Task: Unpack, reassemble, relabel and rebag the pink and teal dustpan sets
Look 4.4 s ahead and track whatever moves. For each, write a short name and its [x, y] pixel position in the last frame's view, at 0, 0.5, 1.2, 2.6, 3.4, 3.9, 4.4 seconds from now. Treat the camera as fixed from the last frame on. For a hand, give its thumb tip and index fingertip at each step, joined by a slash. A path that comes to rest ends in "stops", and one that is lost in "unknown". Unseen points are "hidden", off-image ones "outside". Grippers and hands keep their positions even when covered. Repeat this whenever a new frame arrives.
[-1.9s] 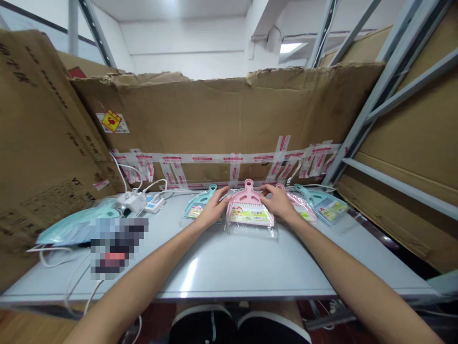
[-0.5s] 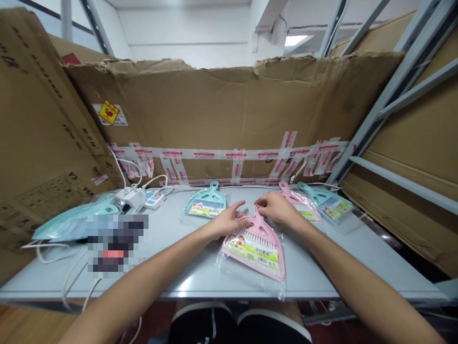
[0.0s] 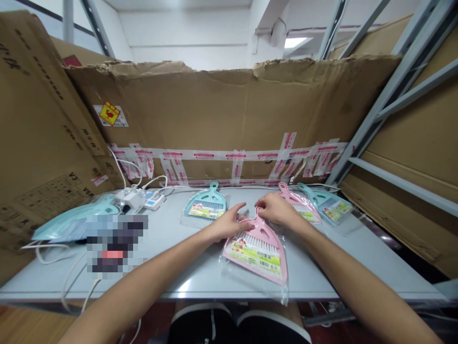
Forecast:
pink dustpan: [258, 246] [257, 244] [249, 226] [235, 184] [249, 191] [252, 197] [246, 189]
pink brush with white bristles: [258, 238] [257, 237] [251, 219] [237, 187] [249, 197] [251, 201] [248, 194]
green and yellow label card: [254, 253] [253, 252] [248, 237] [223, 197] [230, 212] [231, 215] [234, 210]
clear plastic bag: [256, 250] [255, 249] [249, 234] [241, 188] [257, 192] [266, 191] [262, 185]
left hand: [256, 227]/[246, 204] [255, 223]/[245, 203] [247, 206]/[234, 190] [229, 195]/[230, 186] [235, 198]/[237, 195] [237, 201]/[241, 197] [233, 195]/[236, 190]
right hand: [263, 212]/[257, 215] [261, 210]/[254, 213] [253, 193]/[250, 187] [265, 187]/[268, 166] [284, 166]/[273, 173] [291, 163]/[275, 178] [279, 172]/[278, 176]

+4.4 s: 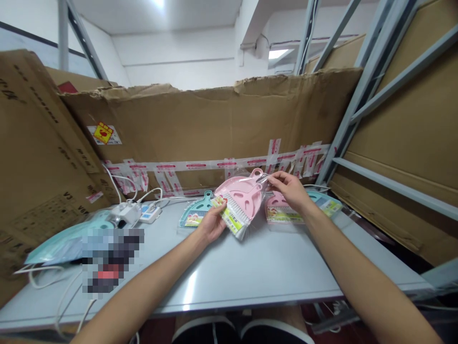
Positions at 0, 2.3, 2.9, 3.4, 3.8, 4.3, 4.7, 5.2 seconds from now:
pink dustpan: [238, 196] hidden [234, 207] [237, 212] [240, 218] stops
pink brush with white bristles: [242, 201] hidden [233, 214] [247, 218] [277, 214] [277, 227] stops
green and yellow label card: [229, 217] hidden [217, 221] [219, 240] [235, 263] stops
clear plastic bag: [248, 192] [138, 254] stops
pink dustpan: [281, 207] [281, 207] [281, 207] [281, 207] [280, 206] [278, 206] [280, 206] [277, 177]
pink brush with white bristles: [281, 204] [281, 204] [281, 204] [279, 203] [278, 202] [277, 202] [278, 203] [282, 173]
green and yellow label card: [286, 217] [286, 217] hidden hidden hidden hidden hidden [271, 182]
clear plastic bag: [284, 212] [284, 212] [284, 212] [284, 212] [281, 211] [279, 209] [281, 209] [276, 179]
right hand: [267, 178]/[268, 181] [195, 184]/[190, 177] [250, 194]/[255, 188] [252, 194]/[255, 188] [267, 185]/[270, 184] [279, 189]/[279, 190] [274, 188]/[280, 188] [295, 162]/[303, 164]

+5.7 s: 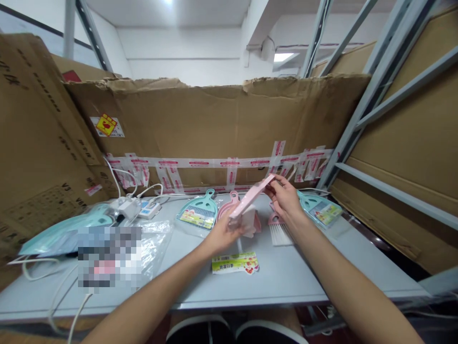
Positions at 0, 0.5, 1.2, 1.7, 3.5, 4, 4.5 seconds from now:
pink dustpan: [249, 200] [233, 204] [234, 207] [218, 195] hidden hidden hidden
pink brush with white bristles: [250, 200] [231, 200] [233, 202] [223, 200] hidden hidden hidden
clear plastic bag: [248, 204] [231, 199] [233, 201] [220, 192] [146, 252] [93, 184] [75, 226]
left hand: [249, 227]/[244, 204] [225, 203]/[228, 204] [229, 207]/[228, 216] [213, 194]/[218, 193] unknown
right hand: [268, 179]/[272, 176] [258, 187]/[255, 189] [256, 197]/[251, 200] [246, 195]/[250, 202] [155, 256]/[155, 238] [94, 189]/[127, 188] [202, 176]/[203, 167]

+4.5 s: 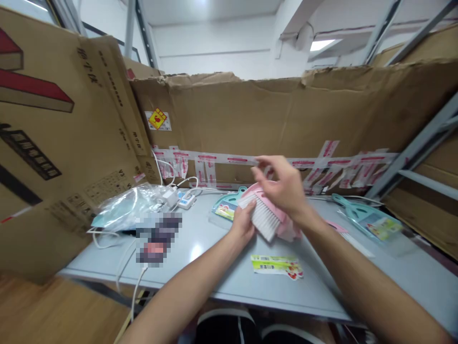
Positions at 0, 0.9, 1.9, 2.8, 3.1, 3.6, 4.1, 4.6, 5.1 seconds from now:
pink dustpan: [309, 227] [309, 227] [309, 227] [309, 227] [290, 225] [277, 225] [288, 222] stops
pink dustpan: hidden [297, 210] [288, 201] [300, 219] [305, 231] [298, 224] [283, 226] [290, 225] [290, 225]
pink brush with white bristles: hidden [292, 217] [341, 225] [352, 229] stops
green and yellow label card: [333, 227] [333, 227] [333, 227] [267, 262] [271, 258] stops
teal dustpan: [228, 205] [228, 205] [228, 205] [228, 205] [228, 205] [228, 205] [235, 205] [240, 209] [260, 195]
teal brush with blue bristles: [230, 203] [230, 203] [230, 203] [230, 203] [230, 203] [230, 203] [235, 203] [240, 204] [255, 190]
green and yellow label card: [224, 212] [224, 212] [224, 212] [224, 212] [224, 212] [224, 212] [223, 209] [235, 217] [255, 206]
clear plastic bag: [224, 210] [224, 210] [224, 210] [224, 210] [224, 210] [224, 210] [227, 209] [237, 213] [255, 199]
right hand: [254, 171]/[254, 162] [295, 191]/[297, 193] [302, 226]/[291, 223] [275, 277]/[270, 263] [295, 206]/[293, 194] [277, 212]/[270, 199] [265, 215]/[260, 202] [273, 205]/[268, 191] [275, 197]/[270, 191]

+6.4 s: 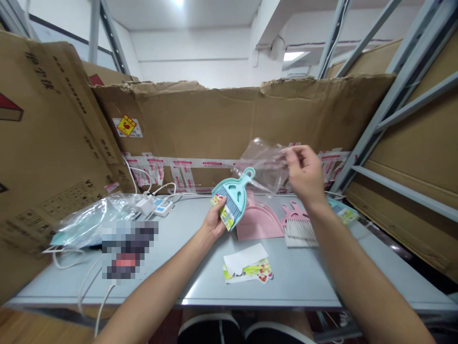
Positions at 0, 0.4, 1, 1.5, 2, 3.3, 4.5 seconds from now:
teal dustpan: [230, 197] [217, 192] [223, 197] [229, 202] [249, 209] [267, 212] [262, 228]
teal brush with blue bristles: [233, 198] [222, 193] [226, 198] [231, 203] [253, 207] [314, 226] [314, 226]
green and yellow label card: [223, 211] [214, 205] [218, 210] [222, 214] [237, 220] [245, 231] [248, 259]
clear plastic bag: [263, 165] [264, 188] [105, 186] [99, 217] stops
teal dustpan: [341, 210] [341, 210] [341, 210] [341, 210] [341, 210] [341, 210] [344, 200]
teal brush with blue bristles: [338, 206] [338, 206] [338, 206] [338, 206] [338, 206] [338, 206] [341, 196]
green and yellow label card: [348, 216] [348, 216] [348, 216] [348, 216] [348, 216] [348, 216] [359, 207]
clear plastic bag: [346, 215] [346, 215] [346, 215] [346, 215] [346, 215] [346, 215] [357, 206]
left hand: [227, 197]/[229, 193] [216, 192]/[214, 189] unknown
right hand: [288, 150]/[285, 155] [284, 175]/[286, 176] [125, 210]/[114, 208] [247, 182]/[246, 180] [270, 194]/[265, 192] [273, 183]/[275, 186] [319, 186]/[323, 178]

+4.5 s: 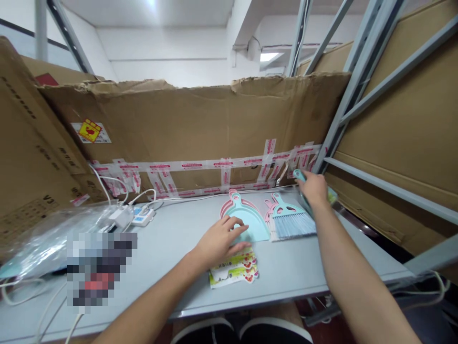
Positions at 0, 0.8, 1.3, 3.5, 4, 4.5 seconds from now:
teal dustpan: [320, 191] [216, 200] [223, 205] [226, 196] [243, 209] [240, 213]
teal brush with blue bristles: [316, 188] [220, 196] [227, 203] [227, 198] [245, 219] [247, 225]
green and yellow label card: [331, 197] [211, 210] [218, 213] hidden [234, 233] [234, 277]
clear plastic bag: [328, 196] [211, 198] [219, 202] [64, 230] stops
left hand: [251, 247]/[254, 231] [215, 202]/[218, 197] [224, 206]/[227, 203] [202, 200]/[220, 208] [237, 223]/[238, 223] [247, 279]/[244, 274]
right hand: [297, 180]/[300, 172] [239, 174]/[238, 173] [250, 185]/[245, 190] [178, 199]/[172, 192] [248, 194]/[250, 196] [246, 195]/[245, 195]

